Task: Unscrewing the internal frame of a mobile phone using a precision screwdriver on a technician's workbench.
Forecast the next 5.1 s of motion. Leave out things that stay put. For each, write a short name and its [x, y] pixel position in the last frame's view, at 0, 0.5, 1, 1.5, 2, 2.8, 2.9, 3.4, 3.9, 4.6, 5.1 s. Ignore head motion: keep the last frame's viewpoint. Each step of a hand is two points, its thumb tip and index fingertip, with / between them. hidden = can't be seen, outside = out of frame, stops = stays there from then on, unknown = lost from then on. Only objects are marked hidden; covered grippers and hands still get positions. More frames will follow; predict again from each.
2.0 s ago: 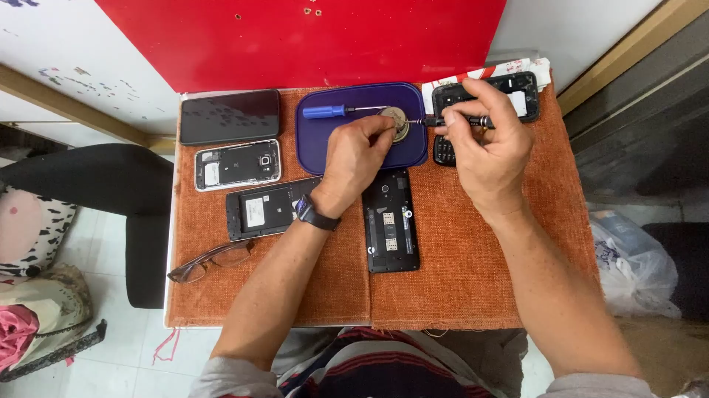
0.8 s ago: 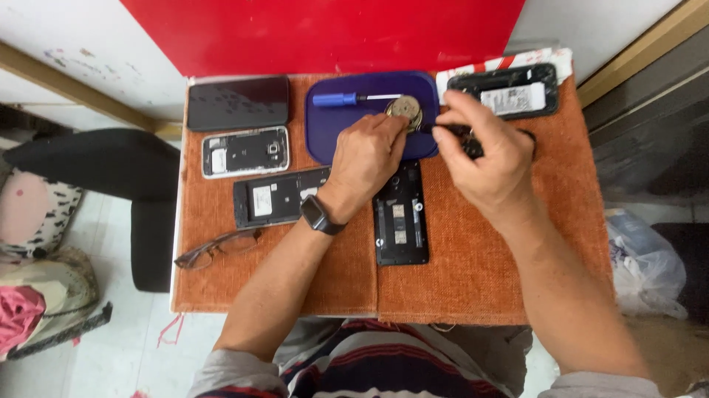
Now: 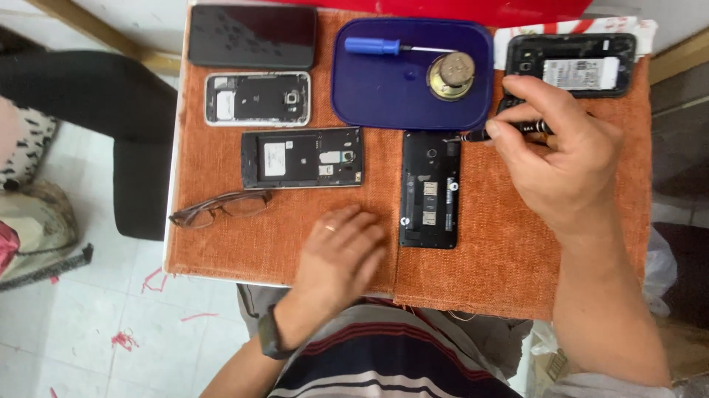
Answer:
black precision screwdriver: [498, 132] [456, 160] [454, 158] [437, 168] [433, 170] [438, 163] [438, 163] [431, 163] [419, 158] stops
left hand: [387, 246]/[388, 232] [397, 264]/[409, 235] [394, 261]/[406, 234] [395, 256]/[405, 234] [395, 254]/[405, 234] [394, 255]/[403, 233] [394, 253]/[402, 233] [394, 253]/[402, 233] [394, 255]/[405, 232] [401, 264]/[408, 238] [400, 264]/[407, 241]
right hand: [497, 115]/[509, 82] [450, 147]/[452, 117] [448, 144]/[451, 116] [432, 154]/[427, 130] [428, 155]/[421, 137] [433, 149]/[431, 125] [434, 148]/[429, 127] [429, 149]/[421, 129] [406, 157]/[392, 124] [405, 165]/[378, 141] [410, 160]/[378, 141]

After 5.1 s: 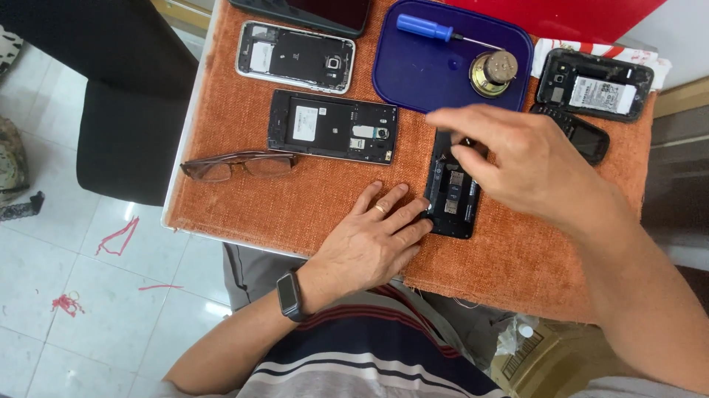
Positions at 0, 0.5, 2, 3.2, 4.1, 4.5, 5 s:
right hand: [457, 144]/[430, 120] [462, 150]/[438, 122] [455, 144]/[455, 114] [449, 140]/[450, 120] [449, 137]/[443, 106] [455, 146]/[444, 100] [460, 143]/[450, 107]

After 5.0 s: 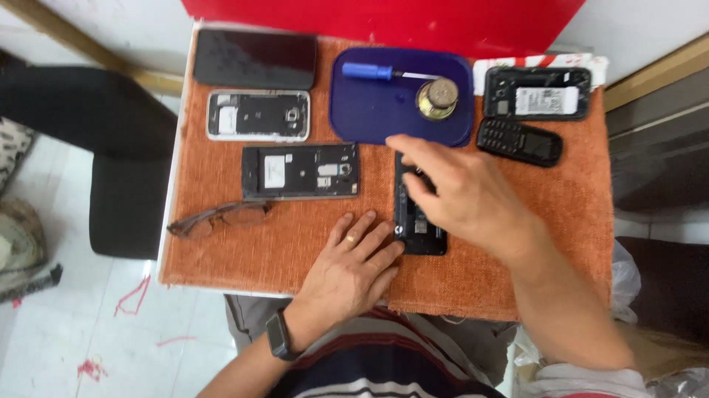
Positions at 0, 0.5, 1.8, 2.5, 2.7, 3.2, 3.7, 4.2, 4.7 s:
black precision screwdriver: hidden [423, 171] [483, 139] [537, 110] [520, 121] [482, 169] [482, 177] [475, 174] [474, 172]
right hand: [410, 170]/[390, 140] [409, 170]/[399, 144] [475, 118]/[479, 97] [536, 88]/[558, 53] [523, 100]/[537, 66] [485, 144]/[483, 124] [484, 155]/[481, 138] [474, 156]/[467, 140] [472, 171]/[461, 135]

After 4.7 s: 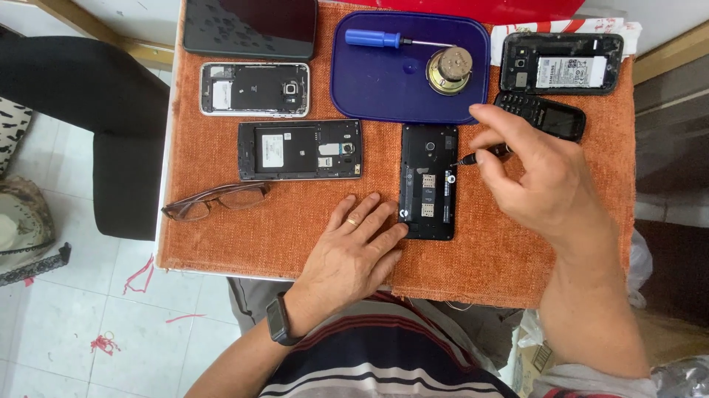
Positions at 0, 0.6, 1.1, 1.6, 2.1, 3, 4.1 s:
right hand: [485, 152]/[475, 112] [464, 148]/[467, 103] [464, 145]/[466, 109] [465, 150]/[457, 115] [470, 147]/[453, 120] [453, 143]/[462, 110] [467, 137]/[464, 112]

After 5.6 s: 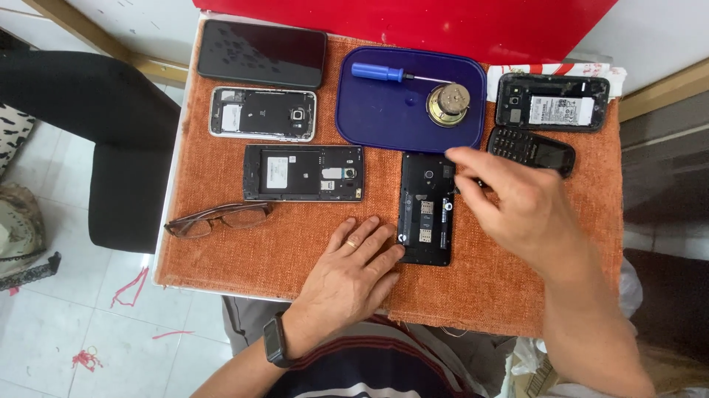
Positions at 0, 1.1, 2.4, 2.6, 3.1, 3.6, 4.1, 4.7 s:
black precision screwdriver: [476, 184] [481, 178] [553, 116] [530, 121] [518, 119] [521, 117] [520, 119] [511, 124]
right hand: [461, 177]/[454, 153] [468, 171]/[472, 140] [565, 100]/[590, 75] [541, 107]/[566, 79] [527, 103]/[549, 79] [535, 99]/[553, 80] [534, 101]/[549, 84] [521, 109]/[536, 90]

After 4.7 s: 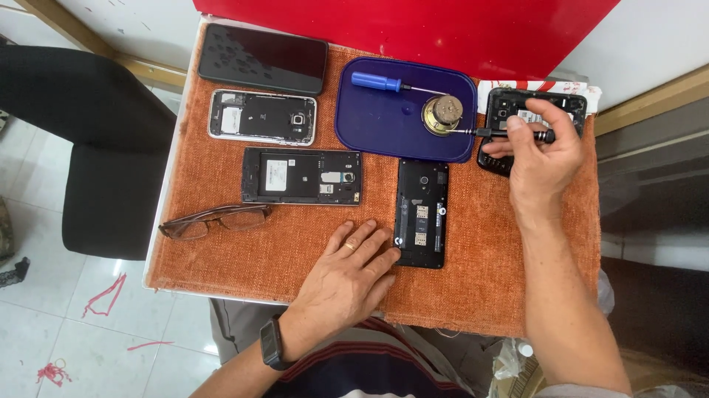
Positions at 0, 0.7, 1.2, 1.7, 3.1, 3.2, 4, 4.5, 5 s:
black precision screwdriver: [502, 134] [502, 129] [500, 132] [511, 130] [530, 122] [531, 122] [527, 123] [529, 124] [507, 142]
left hand: [394, 278]/[397, 251] [394, 278]/[398, 251] [394, 277]/[398, 252] [396, 269]/[399, 243] [439, 110]/[437, 106] [443, 109]/[432, 116] [437, 111]/[434, 123] [430, 121]/[431, 130] [436, 141]/[440, 143]
right hand: [511, 119]/[525, 103] [514, 114]/[525, 101] [513, 115]/[523, 101] [526, 114]/[538, 101] [534, 116]/[568, 89] [533, 116]/[568, 89] [531, 118]/[567, 90] [532, 119]/[568, 90] [511, 134]/[542, 102]

